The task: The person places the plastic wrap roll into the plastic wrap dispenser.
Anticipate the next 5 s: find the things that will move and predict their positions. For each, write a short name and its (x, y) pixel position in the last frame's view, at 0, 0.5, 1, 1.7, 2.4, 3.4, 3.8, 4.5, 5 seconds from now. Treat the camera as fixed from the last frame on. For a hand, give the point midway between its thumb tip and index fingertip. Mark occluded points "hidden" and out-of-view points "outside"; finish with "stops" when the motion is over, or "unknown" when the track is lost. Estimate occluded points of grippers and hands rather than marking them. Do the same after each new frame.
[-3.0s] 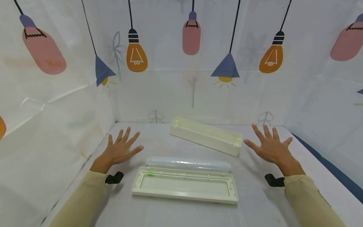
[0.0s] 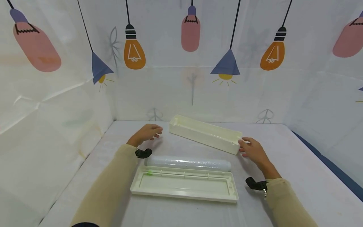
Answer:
cream plastic dispenser box base: (205, 134) (205, 134) (206, 134) (205, 134) (206, 133) (205, 132) (204, 132) (201, 133) (197, 135)
left hand: (162, 130) (166, 127) (169, 123) (172, 124) (170, 122) (169, 122) (168, 122) (164, 124) (160, 127)

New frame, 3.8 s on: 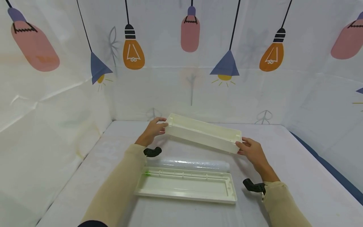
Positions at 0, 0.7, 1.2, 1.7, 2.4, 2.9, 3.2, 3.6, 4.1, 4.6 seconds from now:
cream plastic dispenser box base: (204, 133) (200, 134) (196, 135) (193, 138) (190, 142) stops
left hand: (167, 122) (164, 124) (159, 128) (155, 131) (152, 138) (150, 141) (151, 142) (149, 144) (142, 150) (143, 154)
right hand: (240, 141) (238, 139) (235, 140) (232, 142) (229, 144) (228, 145) (228, 145) (230, 147) (236, 153) (234, 160)

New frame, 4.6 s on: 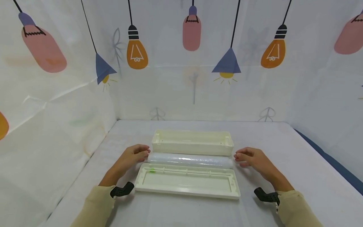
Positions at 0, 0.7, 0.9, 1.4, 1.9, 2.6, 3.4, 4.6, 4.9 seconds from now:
plastic wrap roll: (191, 161) (191, 161) (190, 160) (191, 160) (190, 160) (191, 156) (191, 152) (192, 146) (192, 139)
left hand: (147, 151) (151, 155) (151, 157) (152, 157) (152, 157) (152, 153) (152, 149) (152, 142) (152, 135)
right hand: (237, 156) (232, 162) (230, 162) (229, 163) (228, 162) (230, 157) (232, 152) (233, 147) (233, 141)

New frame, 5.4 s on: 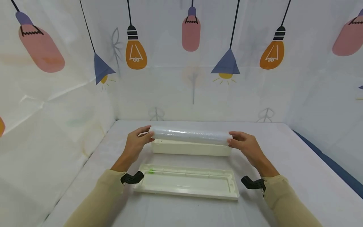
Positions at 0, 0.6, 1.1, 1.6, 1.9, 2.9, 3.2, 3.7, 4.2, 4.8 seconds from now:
left hand: (151, 130) (152, 130) (153, 129) (154, 130) (153, 130) (154, 133) (153, 132) (152, 132) (152, 135) (146, 141)
right hand: (230, 137) (228, 135) (227, 135) (228, 135) (228, 135) (228, 135) (228, 136) (228, 136) (228, 135) (234, 143)

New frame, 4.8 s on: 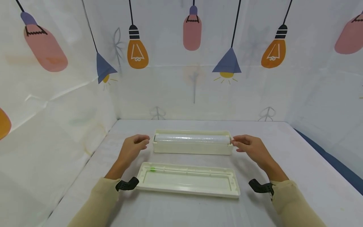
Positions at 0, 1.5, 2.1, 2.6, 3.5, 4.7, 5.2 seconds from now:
cream dispenser lid with green label: (188, 180) (188, 180) (187, 180) (186, 176) (189, 166) (191, 157) (193, 149)
left hand: (148, 140) (148, 161) (148, 165) (149, 159) (148, 149) (148, 144) (148, 138)
right hand: (235, 142) (231, 169) (231, 170) (231, 168) (233, 157) (236, 151) (241, 143)

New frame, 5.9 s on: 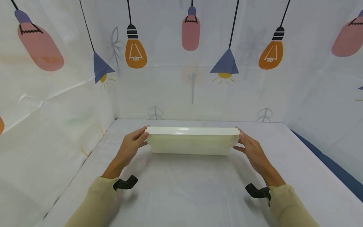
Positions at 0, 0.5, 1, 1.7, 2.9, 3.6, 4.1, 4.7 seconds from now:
cream dispenser lid with green label: (192, 139) (193, 132) (194, 131) (192, 133) stops
left hand: (148, 131) (148, 130) (151, 130) (152, 135) (153, 138) stops
right hand: (240, 131) (241, 127) (238, 128) (231, 137) (229, 140) (229, 140) (230, 141) (232, 138)

